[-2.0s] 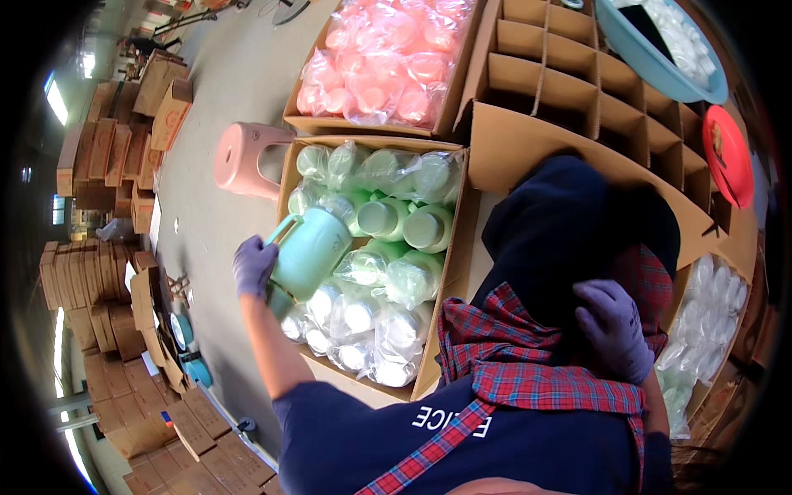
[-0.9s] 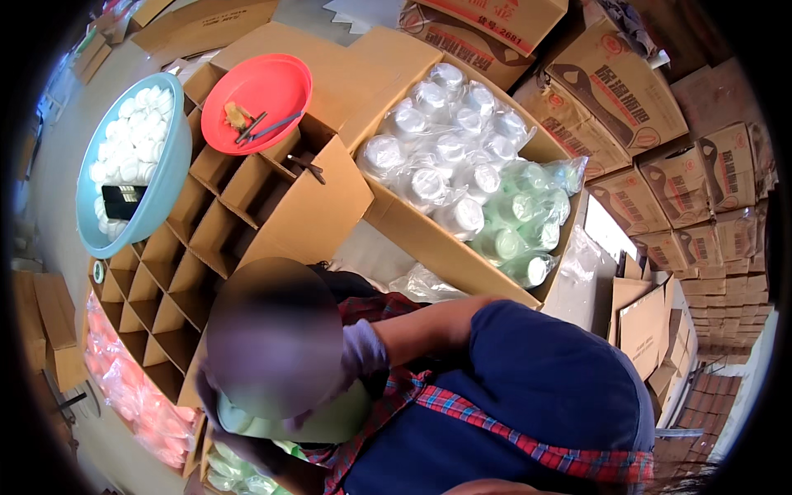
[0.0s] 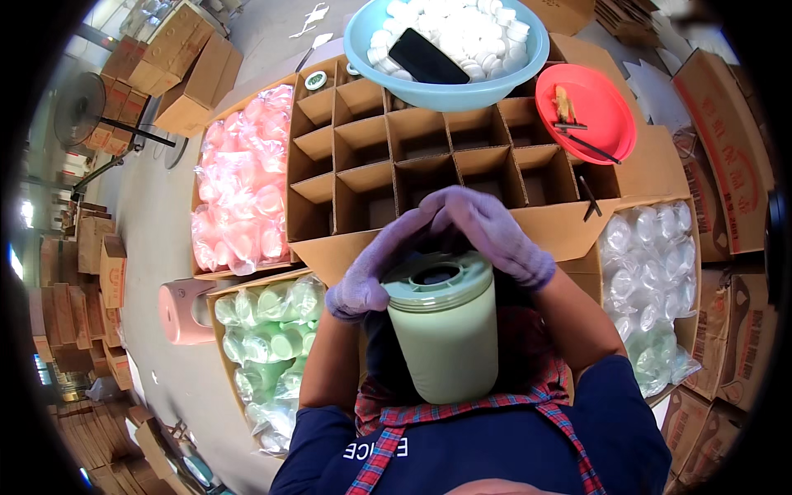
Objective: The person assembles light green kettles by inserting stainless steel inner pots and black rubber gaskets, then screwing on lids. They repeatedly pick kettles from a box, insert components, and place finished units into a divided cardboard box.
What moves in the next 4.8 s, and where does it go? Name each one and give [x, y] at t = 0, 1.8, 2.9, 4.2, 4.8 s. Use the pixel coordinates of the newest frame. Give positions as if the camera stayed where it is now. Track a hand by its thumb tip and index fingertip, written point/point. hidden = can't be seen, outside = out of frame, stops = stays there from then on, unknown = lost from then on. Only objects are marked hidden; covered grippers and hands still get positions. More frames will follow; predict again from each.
light green kettle body: [445, 337] [454, 337] [405, 332] [469, 318] [448, 320]
green kettle base with black plug: [437, 277] [327, 174] stops
shiny silver inner pot: [316, 82] [316, 82] [316, 82] [309, 85] [415, 126]
left hand: [371, 300]/[421, 208] [416, 345]/[417, 315] [308, 294]/[369, 272] [326, 85]/[315, 69] [272, 133]/[264, 101]
right hand: [455, 184]/[428, 211] [528, 313]/[528, 276] [459, 402]/[476, 345] [505, 265]/[504, 254] [474, 179]/[471, 92]

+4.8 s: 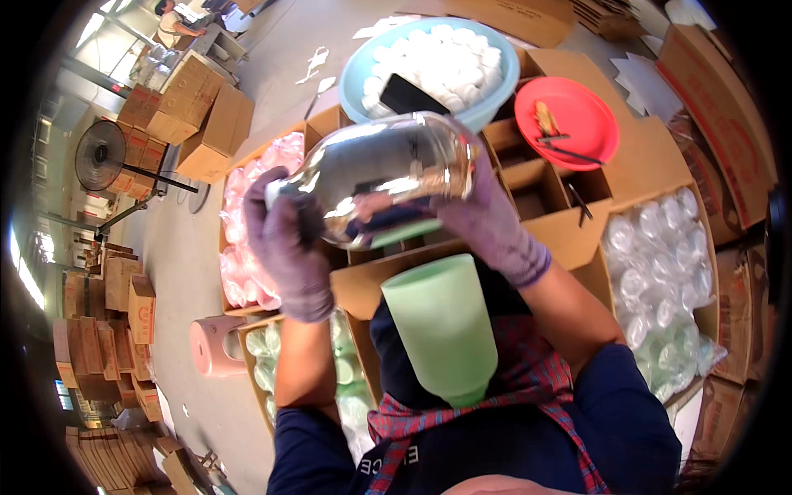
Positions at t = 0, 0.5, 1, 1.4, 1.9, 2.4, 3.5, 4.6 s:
light green kettle body: [442, 329] [496, 382] [547, 380] [565, 383] [526, 345] [445, 365] [448, 342] [471, 333]
green kettle base with black plug: [402, 233] [402, 233] [402, 233] [402, 233] [402, 233] [349, 202] [431, 300] [453, 298]
shiny silver inner pot: [381, 177] [544, 307] [511, 392] [549, 389] hidden hidden hidden hidden
left hand: [286, 187]/[278, 160] [461, 407]/[428, 339] [522, 439]/[515, 375] [545, 451]/[558, 374] [475, 399]/[445, 344] [345, 203]/[323, 214] [401, 300]/[423, 281] [396, 307]/[402, 277]
right hand: [447, 208]/[445, 131] [560, 296]/[540, 233] [565, 363]/[562, 331] [572, 336]/[569, 302] [602, 347]/[589, 318] [427, 332]/[448, 308] [455, 344]/[435, 308] [459, 345]/[464, 281]

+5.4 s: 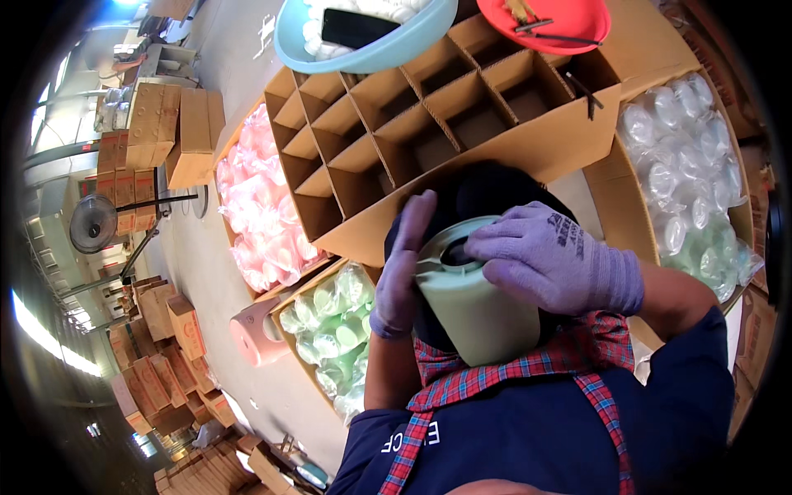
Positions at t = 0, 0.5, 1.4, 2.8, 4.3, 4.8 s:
light green kettle body: [480, 303] [508, 320] [509, 330] [443, 254] [547, 244] [588, 298]
green kettle base with black plug: [458, 250] [548, 364] [552, 360] hidden hidden hidden
dark T-shaped metal wrench: [585, 95] [585, 95] [561, 369] hidden hidden [590, 104]
white stopper: hidden hidden hidden hidden [561, 198] [582, 263]
left hand: [404, 249]/[417, 200] [476, 303]/[480, 293] [480, 318]/[464, 297] [424, 302]/[425, 276] [498, 363]/[477, 322] [481, 300]/[468, 288]
right hand: [493, 305]/[483, 267] [543, 347]/[545, 323] [592, 346]/[588, 338] [443, 3]/outside [553, 252]/[521, 129] [562, 314]/[584, 168]

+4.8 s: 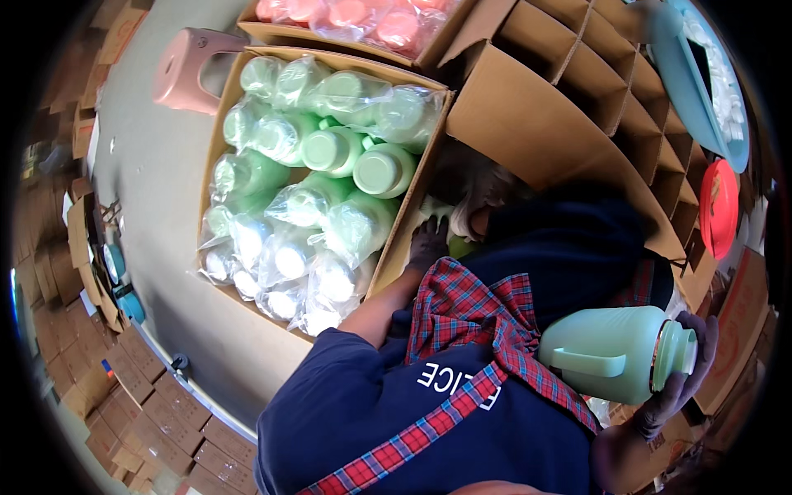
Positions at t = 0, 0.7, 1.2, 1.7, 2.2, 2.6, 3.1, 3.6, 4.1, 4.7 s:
light green kettle body: [613, 354] [578, 317] [569, 294] [587, 257] [583, 292] [580, 294] [574, 314] stops
light green cup lid: [458, 246] [671, 243] [614, 236] [636, 215] [650, 238] [642, 236] [634, 250] stops
clear plastic bag: [235, 177] [235, 177] [235, 177] [235, 177] [230, 179] [211, 184] [686, 84] [698, 94] [679, 171] [653, 293]
left hand: [443, 242]/[442, 220] [673, 318]/[688, 292] [574, 359]/[611, 315] [608, 367]/[634, 333] [257, 194]/[231, 190] [205, 177]/[196, 181] unknown
right hand: [685, 373]/[714, 314] [636, 316]/[725, 231] [631, 279]/[657, 228] [656, 220]/[649, 202] [692, 242]/[680, 202] [706, 269]/[704, 244] [739, 114]/[723, 109] [755, 169]/[744, 123] [673, 227]/[676, 197] [582, 366]/[594, 365]

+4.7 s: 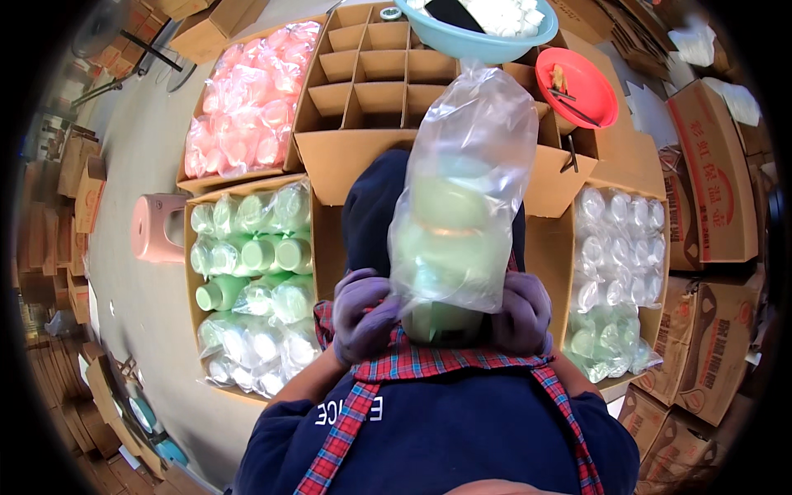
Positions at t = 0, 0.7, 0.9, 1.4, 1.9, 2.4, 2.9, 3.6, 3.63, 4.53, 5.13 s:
light green kettle body: [448, 278] [432, 266] [321, 293] [250, 297] [249, 306] [229, 298] stops
light green cup lid: [449, 202] [418, 193] [237, 294] [234, 284] [238, 303] [219, 299] [219, 299] [219, 299] [219, 299] [219, 299] hidden
clear plastic bag: [460, 192] [409, 244] [285, 295] [244, 296] [245, 304] [226, 298] stops
light green kettle body: [224, 292] [224, 292] [224, 292] [224, 292] [224, 292] [215, 290] [225, 291] [349, 126] [361, 123] [447, 183] [425, 186]
light green cup lid: [208, 297] [208, 297] [208, 297] [208, 297] [208, 297] hidden hidden [407, 247] [423, 239] [575, 83] [575, 83]
left hand: [399, 308]/[399, 300] [388, 299]/[378, 270] [310, 337]/[303, 319] [256, 318]/[258, 318] [275, 311]/[279, 313] [213, 282]/[211, 285] [219, 305]/[210, 303] [332, 231]/[347, 207] [360, 217]/[375, 197] [414, 224]/[453, 251] [407, 261]/[377, 227]
right hand: [488, 302]/[491, 292] [493, 327]/[492, 318] [434, 307]/[423, 297] [385, 302]/[372, 291] [384, 290]/[373, 280] [374, 290]/[365, 281] [363, 291]/[359, 282] [398, 293]/[413, 207] [417, 275]/[437, 197] [484, 140]/[466, 130] [484, 157]/[469, 157]

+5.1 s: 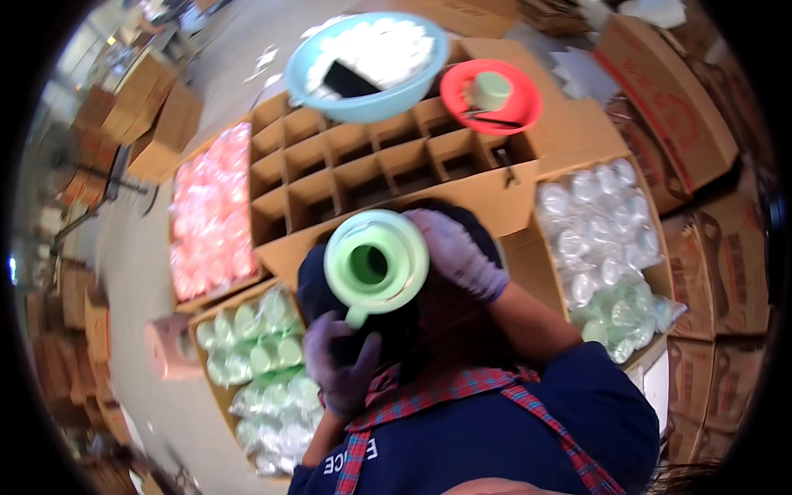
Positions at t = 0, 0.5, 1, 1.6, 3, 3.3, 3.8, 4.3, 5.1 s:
light green kettle body: [376, 262] [407, 331] [408, 318] [423, 333] [417, 339] [404, 354] [393, 347] [391, 367] [402, 333]
thin metal scraper blade: [495, 121] [490, 122] [480, 119] [503, 315] hidden hidden [485, 331] [483, 321] [480, 299]
left hand: [375, 340]/[339, 320] [344, 308]/[339, 307] [347, 303]/[354, 292] [385, 311]/[393, 301] [390, 299]/[403, 297] [419, 304]/[425, 305] [395, 299]/[395, 300] [432, 320]/[433, 325] [379, 291]/[378, 286]
right hand: [415, 220]/[405, 222] [495, 119]/[499, 116] [492, 128]/[488, 122] [522, 321]/[515, 305] [515, 303]/[517, 290] [502, 332]/[501, 308] [516, 328]/[506, 305] [477, 346]/[467, 327] [524, 302]/[505, 265]

